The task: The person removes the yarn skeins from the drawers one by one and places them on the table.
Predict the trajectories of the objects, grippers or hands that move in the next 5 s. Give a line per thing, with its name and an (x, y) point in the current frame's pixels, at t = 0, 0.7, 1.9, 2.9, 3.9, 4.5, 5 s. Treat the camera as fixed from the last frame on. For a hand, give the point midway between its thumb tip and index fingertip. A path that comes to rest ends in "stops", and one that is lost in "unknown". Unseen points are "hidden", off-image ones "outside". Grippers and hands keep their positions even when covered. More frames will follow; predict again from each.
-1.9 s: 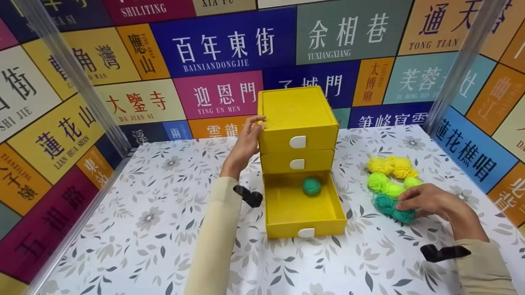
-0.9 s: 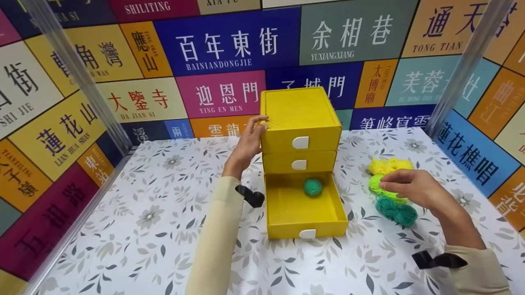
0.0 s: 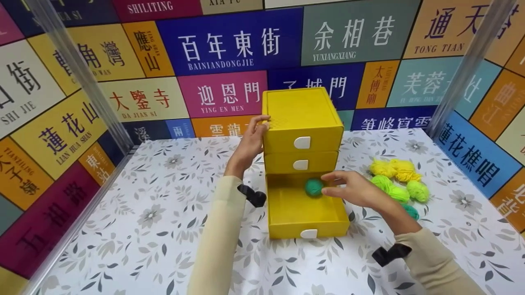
round teal yarn ball: (313, 188) (313, 186) (313, 191) (325, 179) (378, 178) (419, 189) (430, 203)
right hand: (327, 181) (313, 181) (314, 190) (324, 174) (378, 171) (417, 181) (427, 197)

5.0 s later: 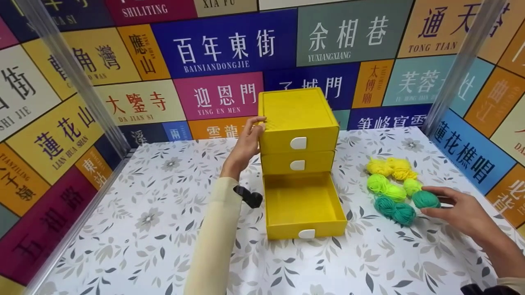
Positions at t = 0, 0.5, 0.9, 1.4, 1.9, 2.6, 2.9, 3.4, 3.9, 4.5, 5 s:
round teal yarn ball: (426, 201) (426, 209) (425, 214) stops
yellow drawer with white handle: (304, 209) (304, 209) (304, 209) (304, 209) (304, 209) (304, 209) (304, 209) (304, 209) (304, 208) (302, 202) (301, 197)
right hand: (424, 195) (426, 203) (427, 198) (400, 188) (361, 204) (327, 231) (320, 233) (313, 234) (309, 230) (307, 221) (305, 211)

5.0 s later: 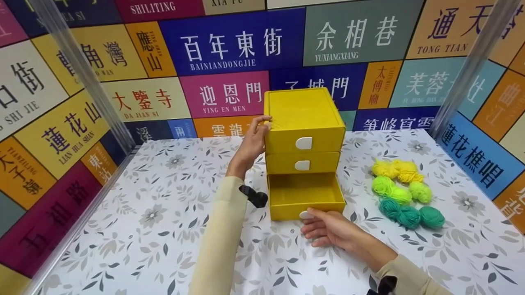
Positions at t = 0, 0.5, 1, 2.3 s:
yellow drawer with white handle: (305, 197) (305, 196) (303, 191) (301, 182)
right hand: (309, 212) (308, 209) (307, 200) (305, 184)

